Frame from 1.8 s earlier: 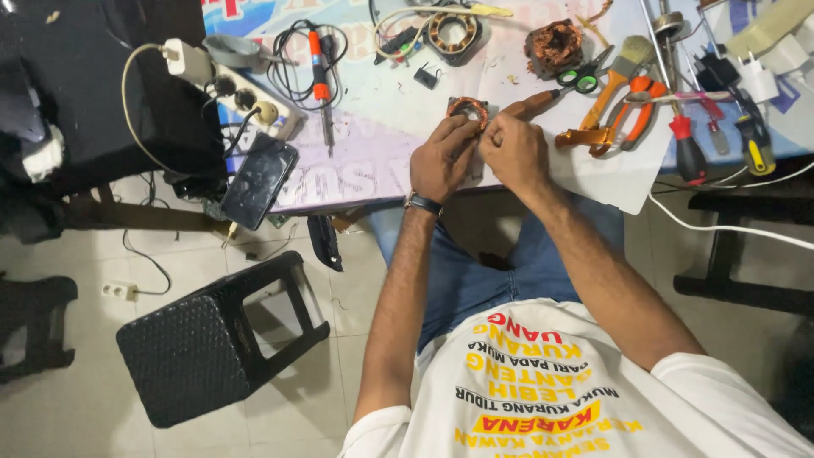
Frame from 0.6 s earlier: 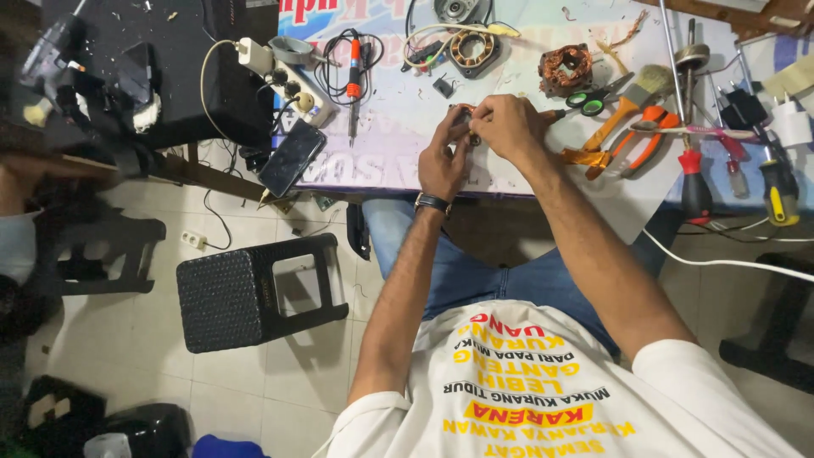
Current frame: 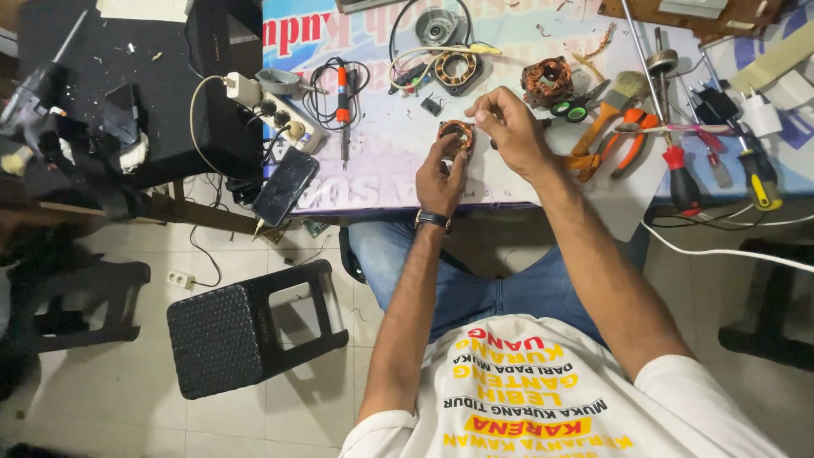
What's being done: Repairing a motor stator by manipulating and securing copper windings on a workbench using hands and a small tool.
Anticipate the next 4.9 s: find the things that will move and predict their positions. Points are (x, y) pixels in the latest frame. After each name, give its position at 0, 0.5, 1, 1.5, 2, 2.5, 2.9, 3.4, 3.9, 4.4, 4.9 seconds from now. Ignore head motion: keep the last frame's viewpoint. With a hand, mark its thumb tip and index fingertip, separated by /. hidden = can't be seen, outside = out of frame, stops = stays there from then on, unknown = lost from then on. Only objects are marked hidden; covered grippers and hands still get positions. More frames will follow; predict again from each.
left hand: (465, 153)/(457, 134) (463, 151)/(456, 136) (462, 150)/(456, 136) (466, 151)/(470, 142) (467, 154)/(473, 143) (465, 158)/(470, 146) (457, 165)/(467, 146) (456, 162)/(466, 146) stops
right hand: (477, 111)/(479, 114) (481, 157)/(483, 151) (482, 156)/(472, 150) (483, 169)/(476, 167) (487, 195)/(478, 195) (502, 186)/(504, 174) (487, 176)/(483, 171) (483, 160)/(483, 156) (482, 159)/(483, 159) (479, 164)/(484, 167) (470, 161)/(472, 163)

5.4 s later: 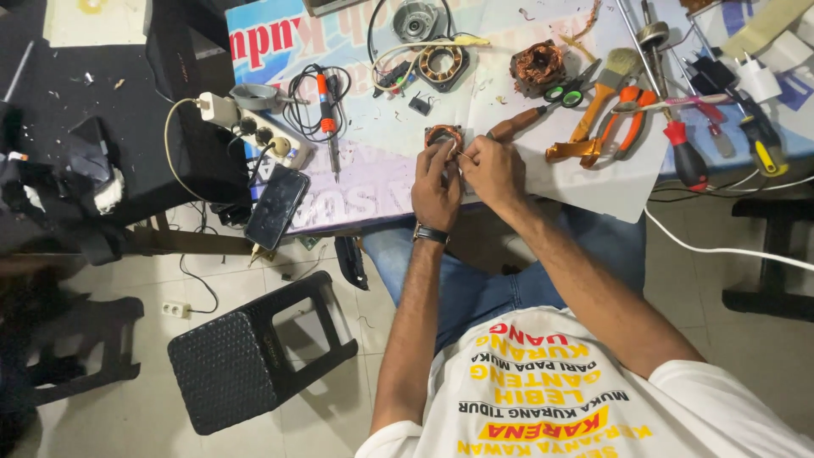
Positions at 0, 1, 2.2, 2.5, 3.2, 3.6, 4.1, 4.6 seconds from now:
left hand: (452, 163)/(454, 142) (446, 159)/(440, 133) (448, 154)/(442, 133) (450, 155)/(442, 133) (454, 152)/(450, 136) (453, 152)/(451, 139) (455, 153)/(455, 141) (459, 152)/(460, 140)
right hand: (465, 157)/(467, 159) (463, 157)/(467, 158) (461, 141)/(462, 145) (459, 148)/(461, 147) (480, 137)/(482, 142) (465, 159)/(468, 154) (460, 149)/(465, 168) (467, 134)/(471, 147)

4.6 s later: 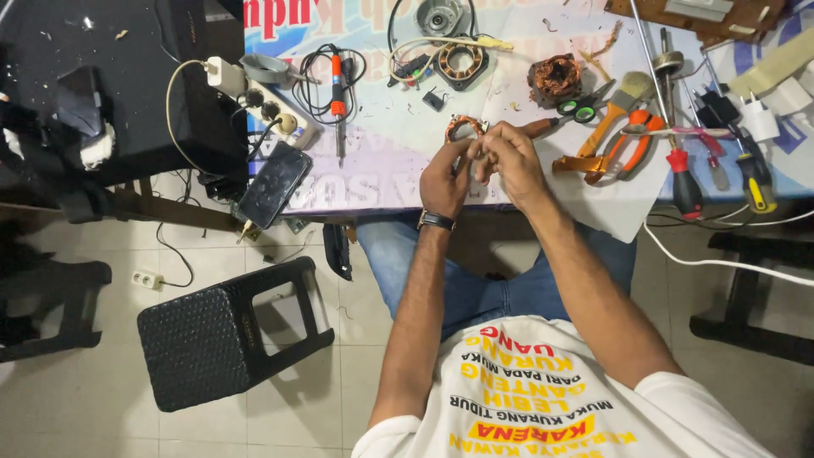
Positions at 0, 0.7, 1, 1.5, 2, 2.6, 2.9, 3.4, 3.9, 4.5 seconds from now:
left hand: (471, 153)/(474, 141) (478, 148)/(484, 134) (487, 146)/(488, 138) (483, 148)/(486, 141) (462, 158)/(469, 142) (472, 157)/(470, 138) stops
right hand: (483, 136)/(485, 149) (519, 148)/(515, 151) (507, 164)/(503, 168) (504, 153)/(502, 148) (495, 159)/(492, 154) (492, 142)/(492, 137) (492, 138)/(489, 134) (487, 147)/(489, 147) (488, 158)/(493, 151) (492, 147)/(488, 143)

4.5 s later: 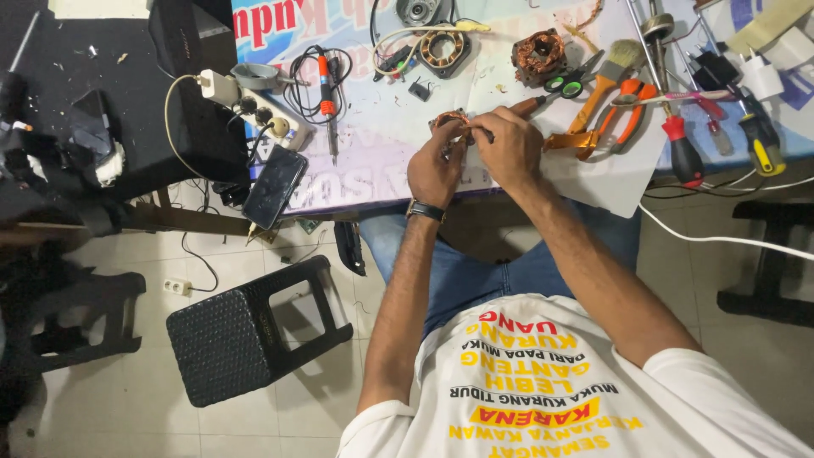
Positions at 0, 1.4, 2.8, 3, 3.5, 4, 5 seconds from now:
right hand: (476, 129)/(472, 125) (474, 123)/(466, 117) (481, 165)/(485, 165) (475, 164)/(481, 163) (476, 141)/(471, 146) (476, 139)/(472, 144) (478, 133)/(477, 130)

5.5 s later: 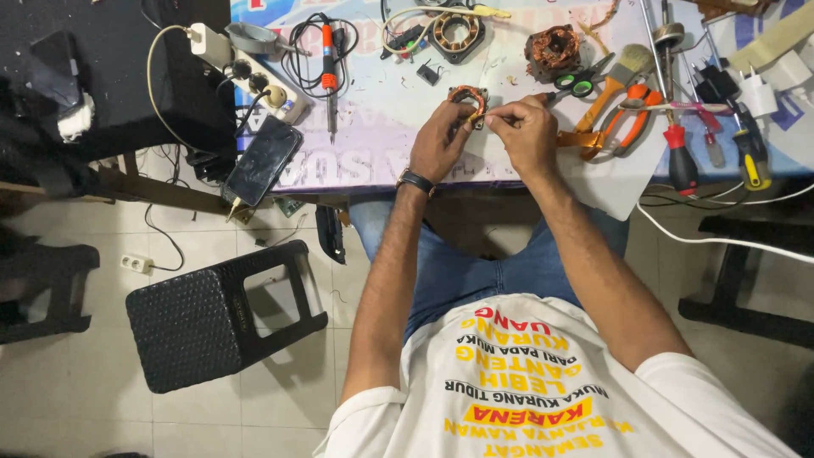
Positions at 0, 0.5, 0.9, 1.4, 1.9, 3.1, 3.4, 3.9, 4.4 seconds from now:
right hand: (492, 118)/(492, 110) (488, 118)/(495, 123) (486, 125)/(490, 125) (491, 119)/(487, 119) (490, 116)/(490, 121) (477, 110)/(476, 113) (480, 108)/(479, 106) (486, 98)/(480, 101) (485, 95)/(478, 97)

